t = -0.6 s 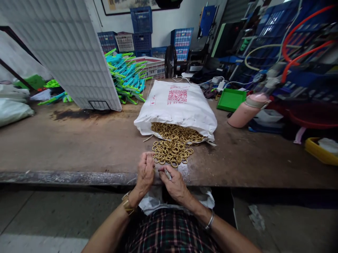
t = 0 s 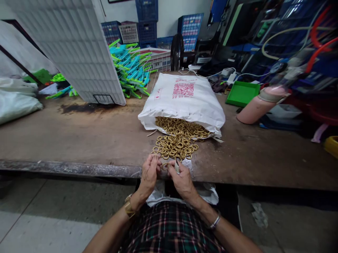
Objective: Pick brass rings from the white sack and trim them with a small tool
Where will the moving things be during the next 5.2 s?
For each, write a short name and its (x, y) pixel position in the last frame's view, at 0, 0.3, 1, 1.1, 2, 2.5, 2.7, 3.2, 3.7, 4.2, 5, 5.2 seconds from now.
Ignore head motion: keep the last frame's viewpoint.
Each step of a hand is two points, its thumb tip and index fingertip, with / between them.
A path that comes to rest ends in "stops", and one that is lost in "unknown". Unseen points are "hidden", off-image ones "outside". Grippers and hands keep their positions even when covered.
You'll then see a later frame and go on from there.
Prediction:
small white-handled trimming knife: (177, 167) (176, 167) (174, 166) (174, 166) (167, 172) (162, 161) (155, 157) (153, 156) (149, 158) (156, 164) (163, 162) (157, 168)
brass ring: (165, 165) (165, 166) (164, 169) (164, 169) (163, 170) (151, 173) (145, 171) (138, 177) hidden hidden hidden hidden
brass ring: (153, 154) (153, 154) (153, 154) (153, 154) (153, 154) (153, 154) hidden hidden hidden (146, 163) (149, 166) (148, 168)
left hand: (157, 156)/(161, 158) (165, 167)/(164, 170) (166, 170)/(167, 174) (166, 170)/(166, 175) (162, 169)/(162, 176) (152, 173)/(155, 179) (146, 170)/(146, 167) (138, 165)/(136, 170) (140, 162)/(140, 162) (147, 164)/(149, 168) (149, 167)/(151, 174) (149, 166)/(151, 174)
right hand: (168, 165)/(167, 170) (167, 166)/(166, 169) (167, 167)/(166, 171) (167, 167)/(165, 171) (170, 176)/(163, 174) (165, 163)/(161, 161) (158, 160)/(156, 154) (154, 158)/(155, 153) (153, 160)/(152, 157) (152, 164)/(151, 165) (156, 162)/(156, 168) (159, 170)/(155, 173)

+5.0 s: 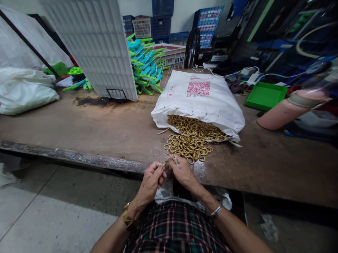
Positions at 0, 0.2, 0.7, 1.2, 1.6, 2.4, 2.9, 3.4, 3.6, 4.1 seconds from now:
small white-handled trimming knife: (175, 161) (169, 167) (168, 167) (169, 161) (166, 146) (168, 146) (176, 154) (182, 161) (184, 161) (175, 168)
brass ring: (164, 164) (164, 166) (164, 166) (165, 173) (156, 169) hidden hidden hidden hidden hidden
brass ring: hidden hidden hidden hidden hidden (165, 150) (167, 156) (173, 164) stops
left hand: (163, 165)/(164, 173) (163, 164)/(164, 172) (164, 165)/(164, 172) (162, 172)/(164, 181) (157, 166)/(158, 165) (159, 153)/(158, 152) (166, 158)/(168, 161) (173, 164)/(172, 170) stops
right hand: (169, 160)/(168, 167) (170, 169)/(167, 171) (171, 171)/(166, 170) (175, 166)/(170, 162) (169, 149)/(168, 146) (167, 148)/(167, 147) (170, 154)/(172, 162) (173, 161)/(174, 166) (177, 161)/(177, 167) (179, 171)/(173, 170)

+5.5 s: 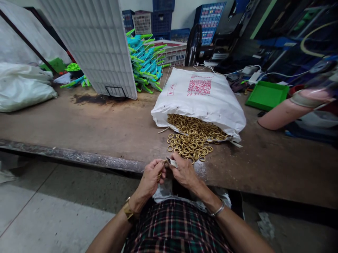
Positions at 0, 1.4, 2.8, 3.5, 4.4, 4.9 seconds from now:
small white-handled trimming knife: (172, 162) (170, 167) (171, 146) (180, 157) (188, 166) (179, 169)
brass ring: hidden hidden hidden (172, 156) (179, 167) (176, 167)
left hand: (164, 161)/(164, 163) (166, 165)/(165, 169) (163, 158)/(162, 161) (173, 157)/(172, 160) (181, 168)/(179, 173) (177, 164)/(175, 169)
right hand: (171, 163)/(169, 161) (173, 171)/(169, 168) (175, 151)/(174, 146) (173, 155)/(174, 160) (181, 164)/(181, 169) (182, 174)/(177, 171)

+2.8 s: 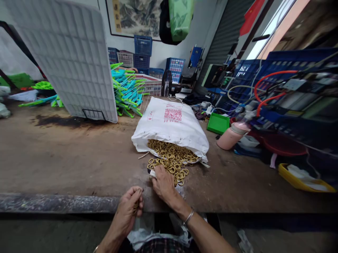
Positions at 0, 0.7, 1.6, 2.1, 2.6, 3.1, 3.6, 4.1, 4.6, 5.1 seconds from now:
small white-handled trimming knife: (152, 173) (160, 184) (168, 194) (160, 199) (159, 199) (161, 196) (173, 187) (174, 188) (177, 190) (179, 189)
brass ring: hidden (152, 185) (160, 198) (156, 198) (155, 199) (157, 207) (157, 211) hidden hidden hidden
left hand: (143, 189)/(142, 193) (153, 186)/(153, 189) (161, 199)/(159, 205) (157, 195)/(155, 200) (157, 196)/(155, 201) (160, 206)/(157, 215) (160, 206)/(159, 207) (159, 204)/(157, 206) (165, 200)/(170, 193) (170, 196)/(172, 199)
right hand: (155, 178)/(154, 173) (153, 183)/(154, 189) (161, 193)/(162, 200) (163, 204)/(158, 202) (164, 205)/(158, 200) (166, 202)/(162, 198) (174, 188)/(176, 187) (176, 191)/(176, 189) (176, 191)/(174, 192) (172, 190)/(170, 194)

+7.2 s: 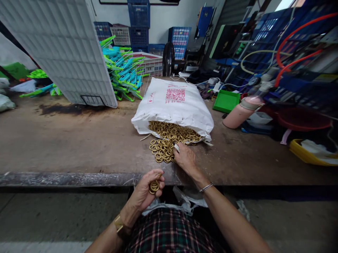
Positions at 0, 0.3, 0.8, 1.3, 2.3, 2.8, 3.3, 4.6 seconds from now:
small white-handled trimming knife: (176, 147) (177, 148) (178, 154) (175, 163) (172, 165) (165, 173) (167, 170) (177, 160)
brass ring: hidden hidden hidden (165, 168) (163, 169) (161, 171) (165, 178) hidden
bunch of brass rings: (154, 187) (153, 186) (155, 174) (156, 174) (153, 175) (153, 175) (155, 185) (154, 178)
left hand: (159, 173)/(162, 172) (158, 173)/(160, 173) (164, 170)/(162, 174) (164, 171)/(166, 172) (162, 170)/(161, 175) (161, 169)/(160, 176) (165, 178)/(163, 187) (160, 169)/(159, 172)
right hand: (176, 149)/(176, 149) (178, 149)/(176, 150) (175, 155)/(172, 155) (167, 164)/(165, 168) (165, 164)/(165, 170) (168, 175)/(163, 175) (170, 176)/(166, 174) (171, 158)/(169, 161)

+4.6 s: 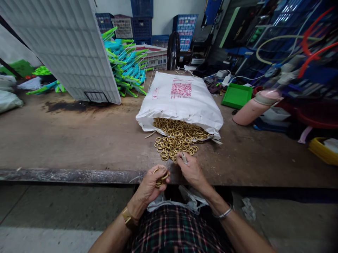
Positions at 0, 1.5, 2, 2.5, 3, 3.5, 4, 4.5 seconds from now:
small white-handled trimming knife: (184, 159) (176, 170) (181, 167) (172, 175) (171, 176) (178, 171) (171, 178) (174, 166)
brass ring: (175, 159) (168, 172) (170, 173) (168, 174) (167, 176) (167, 178) (166, 178) (172, 196)
bunch of brass rings: (161, 178) (163, 180) (165, 181) (164, 181) (164, 183) (163, 186) (162, 187) (168, 205)
left hand: (166, 169)/(166, 171) (169, 173)/(169, 176) (170, 174)/(169, 178) (169, 174)/(167, 178) (169, 176)/(167, 181) (168, 179)/(166, 185) (168, 179)/(165, 184) (175, 196)/(171, 198)
right hand: (177, 157)/(175, 160) (168, 169)/(173, 175) (173, 167)/(174, 174) (174, 178)/(170, 177) (174, 179)/(170, 176) (176, 173)/(173, 173) (172, 181)/(167, 180) (177, 169)/(173, 166)

